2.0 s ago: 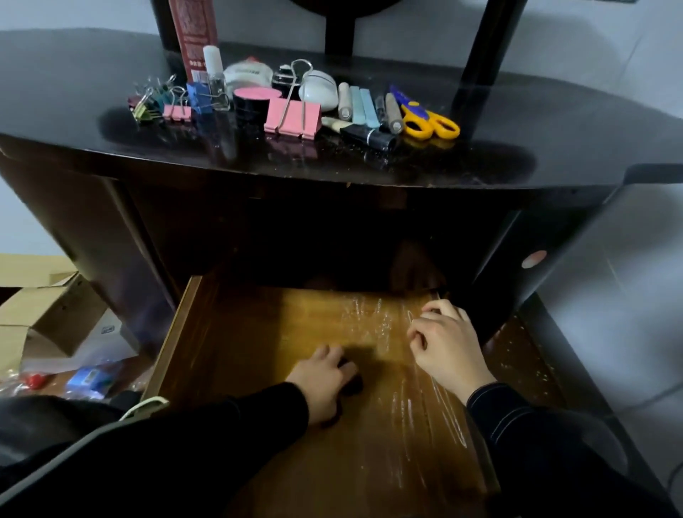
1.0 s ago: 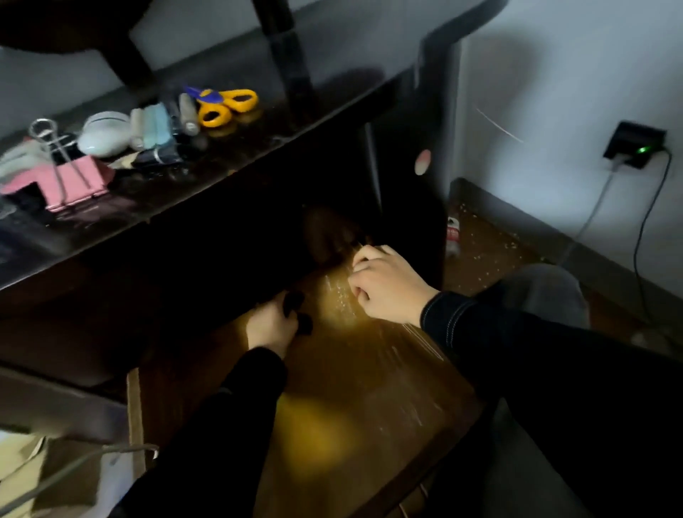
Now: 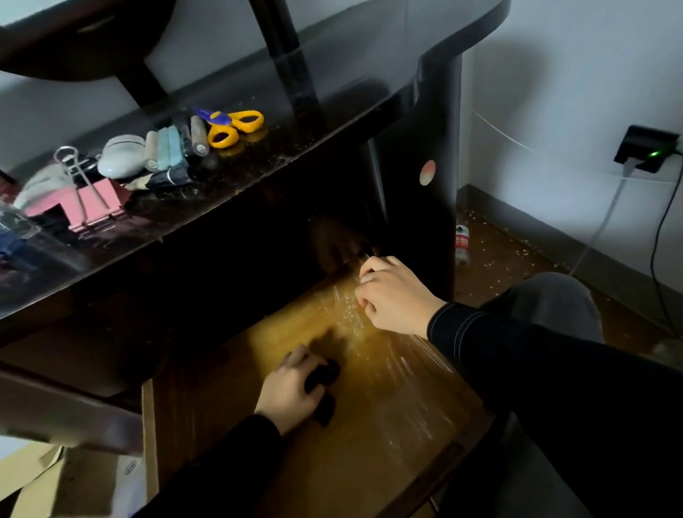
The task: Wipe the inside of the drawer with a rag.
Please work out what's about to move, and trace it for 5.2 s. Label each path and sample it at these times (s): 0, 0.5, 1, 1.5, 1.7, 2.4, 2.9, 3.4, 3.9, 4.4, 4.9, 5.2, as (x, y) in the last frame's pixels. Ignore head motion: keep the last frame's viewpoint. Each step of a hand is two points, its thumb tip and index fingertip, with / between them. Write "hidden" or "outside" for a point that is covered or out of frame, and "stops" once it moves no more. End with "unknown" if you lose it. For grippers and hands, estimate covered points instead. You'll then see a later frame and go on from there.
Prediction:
purple rag: (322, 385) (317, 316) (325, 360) (354, 409) (320, 342) (332, 351) (308, 319) (308, 330) (317, 357) (329, 355) (319, 334) (334, 367)
left hand: (319, 388)/(323, 366) (312, 318)/(312, 302) (320, 361)/(328, 338) (345, 408)/(357, 384) (314, 346)/(311, 325) (325, 357)/(326, 335) (299, 322)/(294, 313) (302, 333)/(300, 314) (314, 363)/(319, 344) (322, 359)/(330, 341) (315, 341)/(314, 319) (326, 370)/(334, 345)

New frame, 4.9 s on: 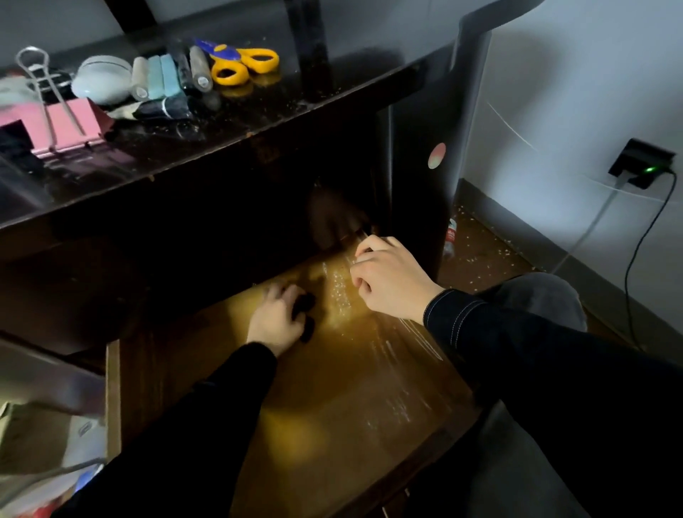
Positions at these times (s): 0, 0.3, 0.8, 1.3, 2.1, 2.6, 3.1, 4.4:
purple rag: (304, 311) (317, 345) (344, 404) (308, 329) (351, 418) (368, 448) (332, 473) (372, 458)
left hand: (299, 317)/(300, 295) (308, 347)/(319, 323) (335, 415)/(353, 388) (303, 332)/(310, 308) (339, 428)/(358, 400) (354, 457)/(374, 430) (321, 468)/(351, 452) (358, 465)/(382, 444)

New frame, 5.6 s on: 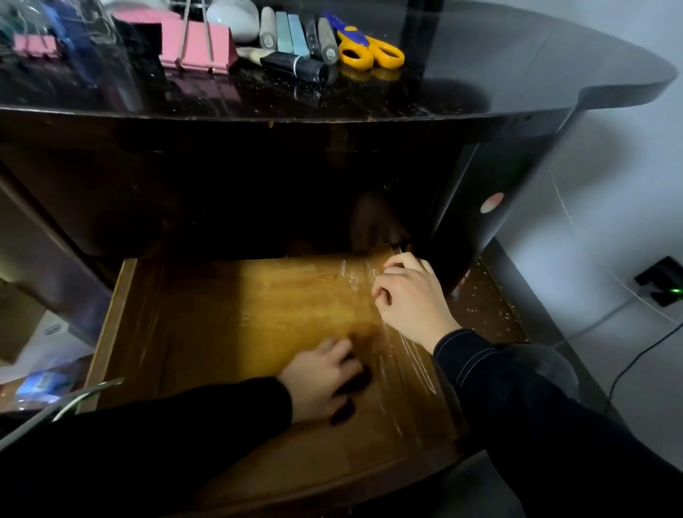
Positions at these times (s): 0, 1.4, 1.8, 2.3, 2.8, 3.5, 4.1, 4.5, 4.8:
purple rag: (351, 389) (330, 301) (348, 269) (331, 315) (344, 358) (368, 398) (365, 405) (295, 312) (338, 415)
left hand: (346, 396)/(356, 366) (325, 302)/(337, 287) (346, 269)/(351, 248) (323, 314)/(339, 300) (335, 359)/(358, 340) (352, 404)/(377, 381) (353, 408)/(370, 383) (290, 313)/(297, 288) (324, 424)/(340, 401)
right hand: (384, 294)/(378, 301) (402, 284)/(399, 263) stops

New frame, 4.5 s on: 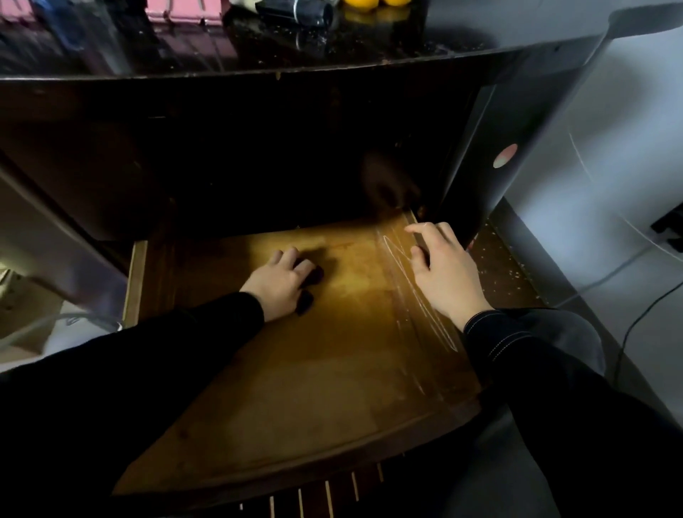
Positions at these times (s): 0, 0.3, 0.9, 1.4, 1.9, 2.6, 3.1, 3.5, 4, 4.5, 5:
purple rag: (309, 284) (361, 378) (403, 382) (412, 378) (411, 374) (381, 325) (403, 327) (387, 274) (384, 305) (401, 365) (406, 334)
left hand: (304, 286)/(309, 260) (348, 388)/(362, 365) (386, 392)/(407, 373) (398, 390)/(410, 368) (398, 377)/(425, 364) (374, 330)/(399, 315) (394, 346)/(409, 323) (379, 287)/(385, 267) (376, 308)/(391, 286) (388, 378)/(398, 357) (399, 352)/(402, 329)

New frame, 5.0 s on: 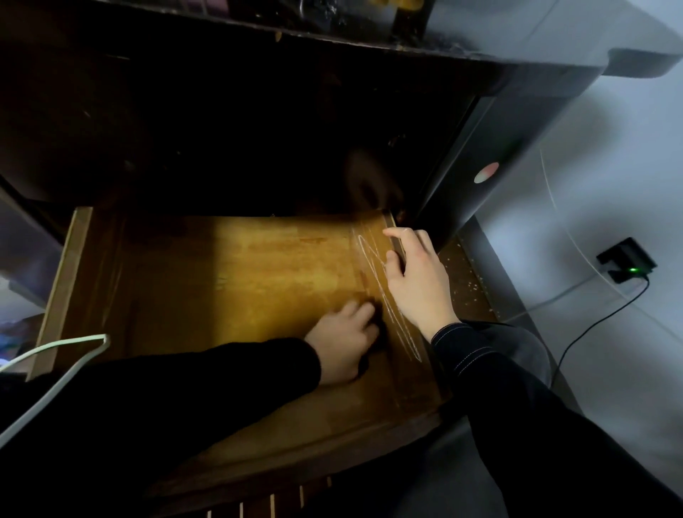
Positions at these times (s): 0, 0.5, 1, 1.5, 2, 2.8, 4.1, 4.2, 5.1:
purple rag: (370, 337) (368, 316) (346, 312) (332, 267) (320, 265) (87, 295) (148, 441) (163, 440) (110, 443)
left hand: (361, 355)/(367, 332) (357, 331)/(361, 308) (354, 309)/(362, 300) (337, 251)/(354, 247) (330, 257)/(327, 257) (74, 318)/(99, 313) (64, 282)/(67, 289) stops
right hand: (391, 252)/(389, 230) (392, 251)/(388, 230) (391, 251)/(388, 231) (403, 228)/(395, 212) (347, 240)/(349, 230) (57, 314)/(85, 284) (112, 468)/(99, 462) (137, 466)/(118, 463) (96, 477)/(76, 471)

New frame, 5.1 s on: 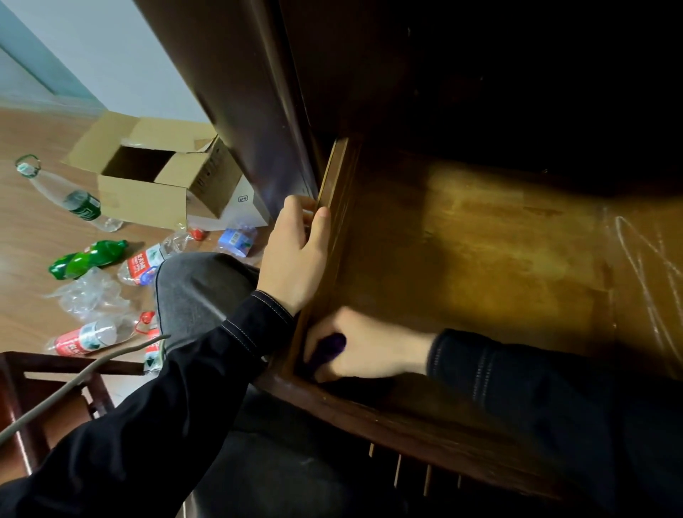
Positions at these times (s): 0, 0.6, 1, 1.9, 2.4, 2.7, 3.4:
purple rag: (331, 352) (375, 376) (374, 376) (413, 392) (403, 386) (356, 371) (453, 402)
left hand: (322, 207)/(320, 211) (328, 209)/(319, 214) (329, 212)/(317, 215) (333, 213)/(319, 200) (333, 213)/(321, 204) (339, 218)/(321, 198) (413, 299)/(438, 258)
right hand: (320, 374)/(308, 363) (365, 398)/(353, 388) (368, 400)/(357, 389) (408, 419)/(395, 402) (389, 413)/(378, 399) (348, 394)/(339, 381) (438, 425)/(427, 411)

